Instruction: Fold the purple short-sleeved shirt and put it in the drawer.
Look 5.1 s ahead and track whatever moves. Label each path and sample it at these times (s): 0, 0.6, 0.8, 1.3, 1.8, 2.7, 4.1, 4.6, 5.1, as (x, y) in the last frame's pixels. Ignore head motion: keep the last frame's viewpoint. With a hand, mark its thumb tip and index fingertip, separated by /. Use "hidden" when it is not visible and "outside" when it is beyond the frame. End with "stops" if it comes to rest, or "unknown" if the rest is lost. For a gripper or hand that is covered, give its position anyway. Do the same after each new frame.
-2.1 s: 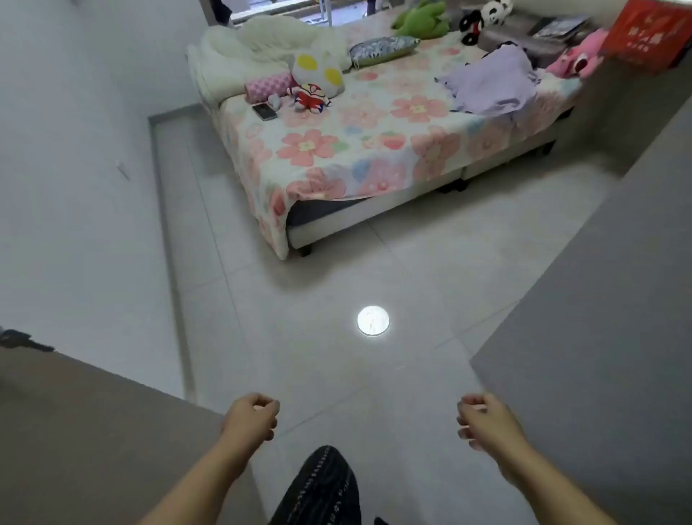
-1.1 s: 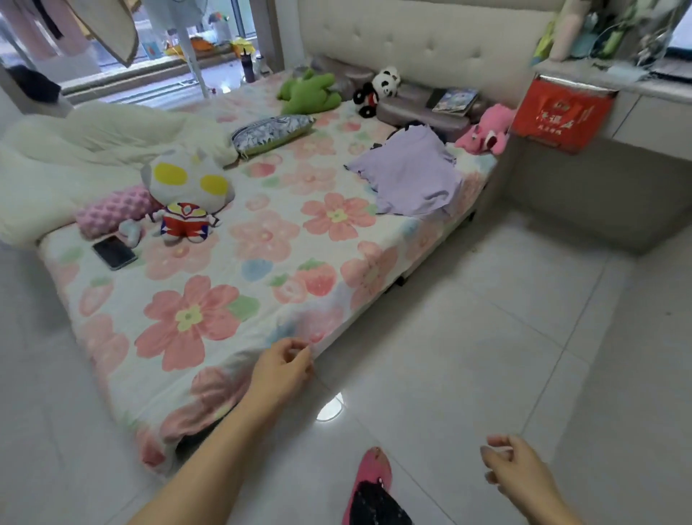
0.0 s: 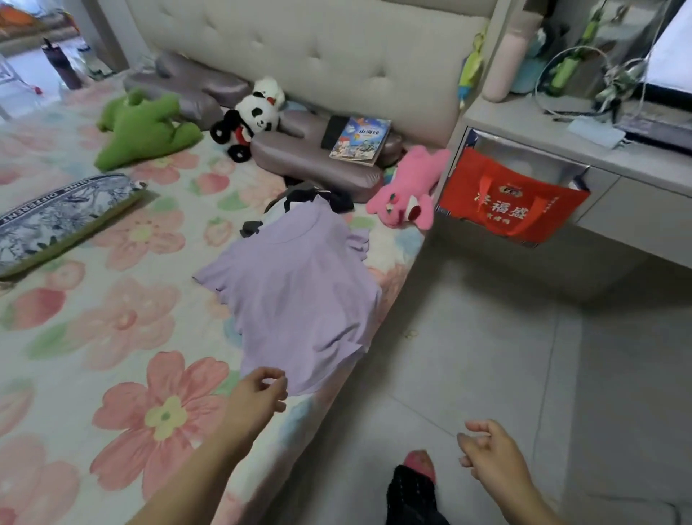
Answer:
purple short-sleeved shirt: (297, 292) (297, 292) (297, 292) (301, 297) (314, 274) (114, 485) outside outside outside
left hand: (282, 379)/(287, 380) (316, 289)/(311, 289) (314, 266)/(308, 267) (316, 259)/(310, 257) (300, 201)/(279, 184) outside outside unknown
right hand: (456, 442)/(461, 434) (407, 254)/(407, 245) (383, 223)/(380, 219) (315, 210)/(316, 205) (302, 198)/(302, 192) (26, 299)/(54, 275) outside outside outside

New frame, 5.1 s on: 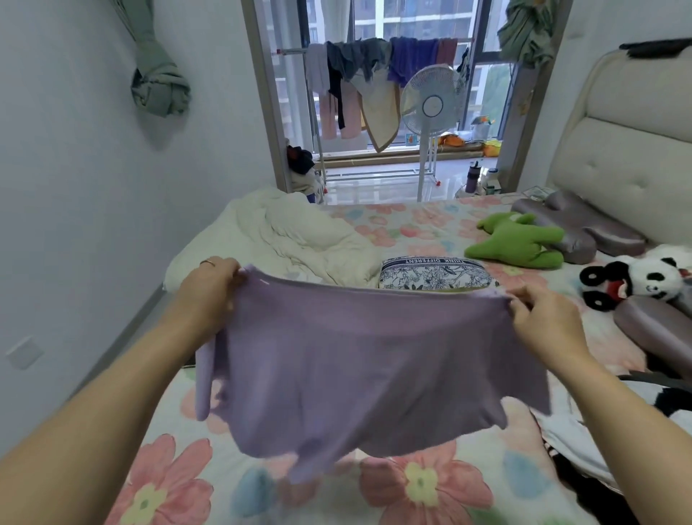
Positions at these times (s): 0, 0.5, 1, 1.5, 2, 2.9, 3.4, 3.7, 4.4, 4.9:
purple short-sleeved shirt: (362, 363) (363, 369) (365, 398) (363, 473) (369, 478) (367, 466) (370, 453) (367, 450) (367, 459) (370, 482)
left hand: (228, 276)/(228, 280) (195, 265)/(189, 274) (291, 328)/(283, 329) (279, 492)/(256, 508) outside (290, 420)/(271, 402) (274, 380)/(262, 376) (366, 402)/(365, 383) (300, 431)/(281, 412) (293, 448)/(285, 449)
right hand: (514, 300)/(508, 292) (568, 260)/(554, 260) (436, 332)/(442, 331) (432, 487)/(455, 496) outside (426, 422)/(440, 405) (467, 381)/(480, 377) (362, 406)/(365, 386) (427, 424)/(440, 409) (444, 437)/(452, 435)

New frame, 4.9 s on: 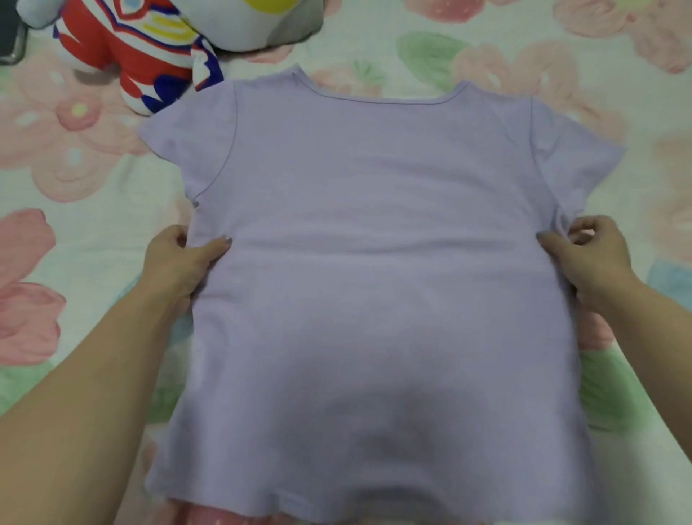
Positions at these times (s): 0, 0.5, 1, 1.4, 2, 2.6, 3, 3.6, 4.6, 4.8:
purple short-sleeved shirt: (381, 298) (381, 300) (385, 307) (377, 300) (305, 255) (349, 247) (396, 281) (399, 296) (460, 263) (457, 232)
left hand: (231, 237)/(214, 238) (232, 374)/(214, 378) (173, 457)/(157, 487) (337, 341)/(321, 294) (204, 335)/(180, 341) (240, 389)/(260, 346) (356, 414)/(343, 380) (330, 385)/(307, 341) (611, 190)/(565, 156) (577, 198)/(543, 175)
right hand: (535, 232)/(556, 229) (525, 351)/(527, 343) (561, 476)/(571, 491) (361, 330)/(373, 284) (169, 145)/(150, 100) (286, 106)/(280, 95) (404, 130)/(402, 116) (369, 167)/(383, 133) (535, 308)/(582, 296) (527, 332)/(557, 319)

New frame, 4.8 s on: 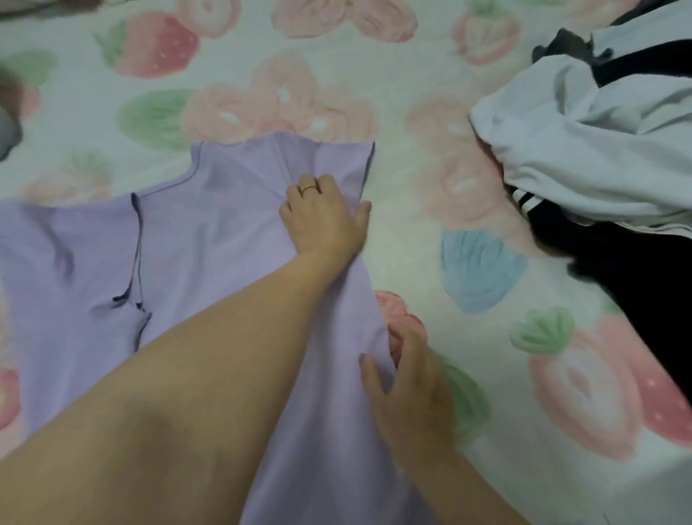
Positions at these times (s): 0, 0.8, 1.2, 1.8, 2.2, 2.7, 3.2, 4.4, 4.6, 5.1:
purple short-sleeved shirt: (249, 292) (198, 417) (162, 428) (178, 414) (178, 404) (171, 411) (167, 416) (177, 427) (129, 458) (58, 327)
left hand: (360, 199)/(323, 188) (135, 226)/(118, 211) (276, 344)/(284, 304) (324, 507)/outside outside (238, 362)/(243, 357) (230, 439)/(190, 397) outside outside outside
right hand: (361, 363)/(387, 332) outside (278, 498)/(292, 452) outside/(363, 477) outside/(330, 496) outside/(355, 482) (243, 462)/(242, 404) outside outside/(307, 518) (135, 243)/(98, 199)

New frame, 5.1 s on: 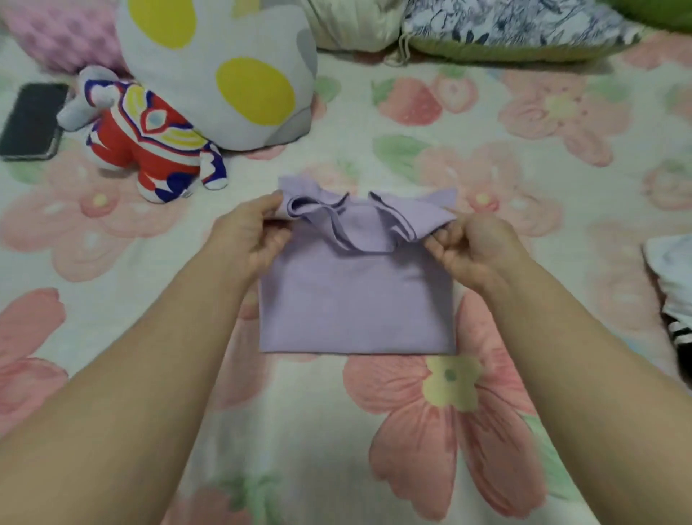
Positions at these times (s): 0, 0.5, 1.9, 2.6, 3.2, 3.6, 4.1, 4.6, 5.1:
purple short-sleeved shirt: (359, 276) (360, 266) (374, 400) (333, 405) (332, 400) (334, 403) (335, 401) (340, 409) (339, 410)
left hand: (286, 199)/(290, 198) (307, 292)/(283, 292) (278, 377)/(269, 316) (251, 328)/(242, 354) (221, 307)/(221, 318) (233, 298)/(233, 300) (239, 319)/(228, 318) (228, 444)/(223, 486) (266, 361)/(242, 387)
right hand: (447, 249)/(428, 213) (417, 287)/(428, 292) (336, 412)/(344, 361) (419, 326)/(440, 336) (432, 314)/(443, 325) (437, 318)/(428, 309) (430, 293)/(438, 307) (439, 453)/(447, 491) (403, 371)/(414, 381)

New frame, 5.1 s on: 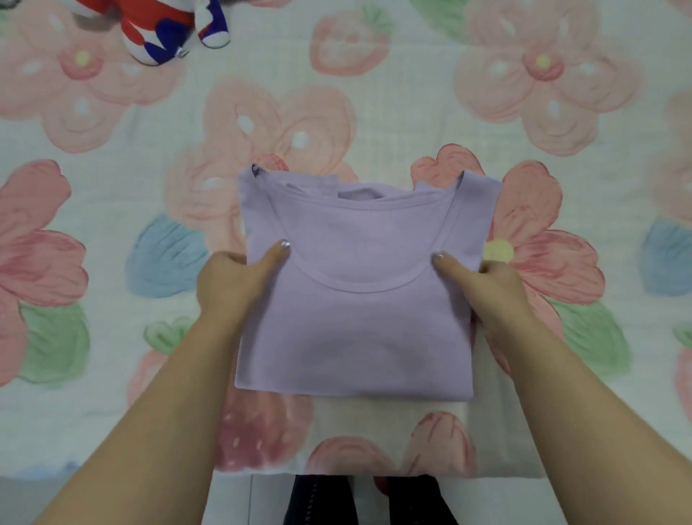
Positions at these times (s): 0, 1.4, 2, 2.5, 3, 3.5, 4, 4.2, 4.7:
purple short-sleeved shirt: (362, 290) hidden hidden outside outside outside outside outside outside

